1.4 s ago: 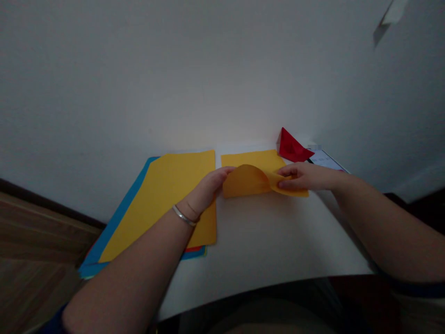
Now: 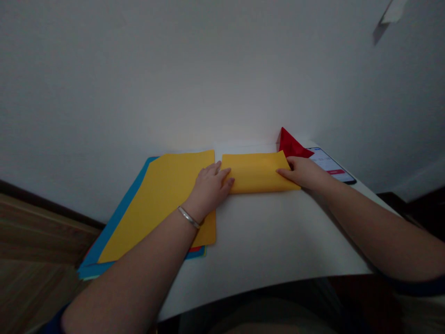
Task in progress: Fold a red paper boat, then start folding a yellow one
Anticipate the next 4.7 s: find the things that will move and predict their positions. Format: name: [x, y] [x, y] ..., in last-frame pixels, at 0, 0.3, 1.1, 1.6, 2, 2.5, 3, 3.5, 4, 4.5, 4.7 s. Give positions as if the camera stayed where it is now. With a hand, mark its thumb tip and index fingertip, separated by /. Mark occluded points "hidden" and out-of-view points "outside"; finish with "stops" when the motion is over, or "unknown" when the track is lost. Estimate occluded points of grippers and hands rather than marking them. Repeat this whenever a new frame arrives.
yellow paper sheet: [257, 173] [258, 173] [261, 185] [263, 189] [264, 189] [264, 192] [260, 191] stops
left hand: [231, 178]/[230, 170] [234, 181]/[231, 170] [236, 189]/[229, 171] [235, 188]/[230, 175] [237, 189]/[226, 177] [234, 180]/[231, 178] [231, 172]/[229, 172] [228, 167]/[228, 169] [230, 170]/[230, 166] [227, 167]/[227, 166] [226, 167]/[227, 167]
right hand: [277, 170]/[281, 170] [278, 170]/[284, 169] [278, 173]/[282, 173] [281, 174]/[283, 169] [278, 172]/[277, 157] [270, 176]/[275, 170] [271, 172]/[269, 171] [271, 170]/[268, 172] [270, 168]/[268, 170] [271, 171]/[266, 165] [273, 170]/[268, 165]

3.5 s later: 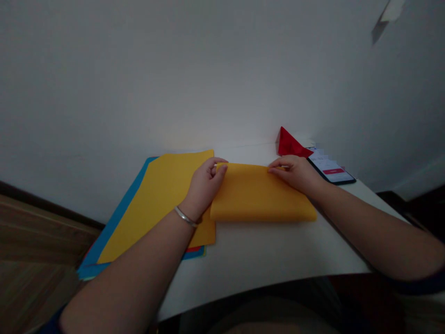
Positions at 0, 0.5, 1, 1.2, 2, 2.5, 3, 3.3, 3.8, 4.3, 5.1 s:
left hand: [226, 167]/[226, 168] [228, 169]/[228, 166] [225, 166]/[226, 166] [225, 166]/[225, 166] [223, 172]/[223, 172] [227, 174]/[227, 177] [230, 175]/[233, 174] [232, 176]/[233, 176] [244, 185]/[233, 178] [245, 183]/[249, 178] [254, 200]/[249, 179]
right hand: [270, 170]/[267, 172] [269, 168]/[267, 169] [270, 171]/[265, 164] [272, 170]/[267, 165] [278, 168]/[274, 168] [280, 168]/[278, 172] [280, 166]/[277, 169] [280, 166]/[278, 171] [279, 166]/[277, 170] [279, 166]/[277, 170] [271, 177]/[273, 171]

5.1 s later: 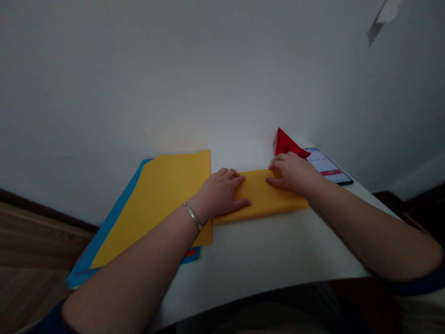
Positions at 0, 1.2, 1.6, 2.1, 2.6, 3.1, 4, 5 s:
left hand: [250, 203]/[246, 180] [257, 218]/[243, 179] [257, 219]/[244, 177] [245, 229]/[243, 179] [239, 214]/[249, 189] [256, 208]/[252, 186] [234, 222]/[237, 182] [238, 219]/[230, 181]
right hand: [267, 178]/[269, 173] [254, 213]/[255, 180] [256, 216]/[254, 180] [266, 218]/[256, 179] [267, 212]/[255, 177] [260, 207]/[253, 177] [285, 206]/[271, 175] [277, 208]/[263, 185]

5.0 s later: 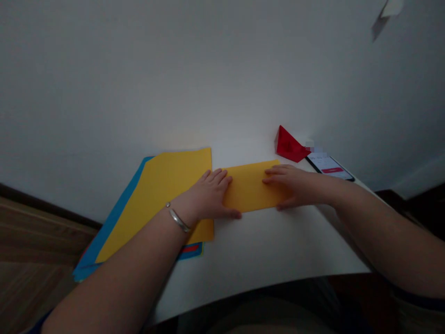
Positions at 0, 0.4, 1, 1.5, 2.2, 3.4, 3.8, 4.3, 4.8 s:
yellow paper sheet: [253, 186] [254, 182] [250, 177] [250, 171] [248, 170] [242, 167] [241, 165] [247, 167] [247, 166]
left hand: [239, 216]/[231, 178] [245, 208]/[249, 184] [245, 193]/[239, 195] [248, 188]/[242, 191] [244, 185]/[239, 187] [235, 179]/[232, 182] [234, 178]/[230, 181] [245, 178]/[242, 181] [246, 180]/[240, 184]
right hand: [279, 205]/[264, 182] [270, 203]/[256, 195] [256, 188]/[258, 189] [253, 188]/[253, 189] [261, 183]/[259, 184] [287, 174]/[290, 173] [288, 168]/[286, 165] [261, 178]/[263, 181] [255, 183]/[260, 187]

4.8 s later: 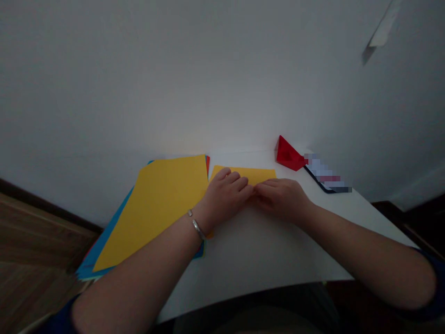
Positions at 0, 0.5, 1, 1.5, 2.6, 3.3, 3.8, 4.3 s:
yellow paper sheet: [249, 180] [246, 180] [248, 181] [247, 181] [242, 186] [256, 192] [256, 195] [255, 197]
left hand: [248, 192]/[243, 195] [233, 188]/[233, 188] [219, 192]/[219, 190] [223, 193]/[222, 191] [237, 207]/[241, 187] [240, 188]/[238, 175] [236, 191]/[236, 178] [240, 192]/[231, 185]
right hand: [255, 195]/[259, 198] [266, 192]/[263, 194] [272, 193]/[271, 194] [270, 194]/[268, 194] [271, 200]/[261, 196] [267, 187]/[268, 185] [267, 187]/[268, 184] [265, 188]/[264, 186]

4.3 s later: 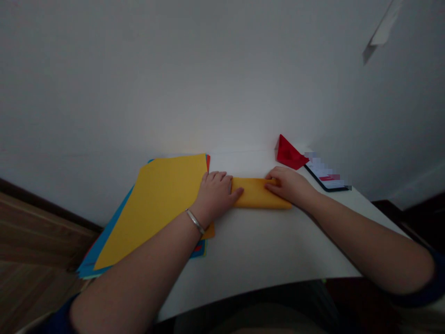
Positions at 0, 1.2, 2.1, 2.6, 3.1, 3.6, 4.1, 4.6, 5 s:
left hand: [241, 189]/[232, 181] [244, 195]/[232, 182] [237, 177]/[234, 174] [233, 172]/[234, 167] [226, 168]/[228, 164] [230, 172]/[230, 169] [231, 176]/[232, 175] [231, 185]/[233, 186] [234, 185]/[238, 186]
right hand: [266, 185]/[266, 182] [259, 189]/[264, 184] [263, 180]/[262, 179] [264, 178]/[262, 175] [265, 176]/[263, 169] [269, 171]/[266, 166] [268, 172]/[267, 170] [266, 180]/[263, 180] [265, 182]/[263, 182]

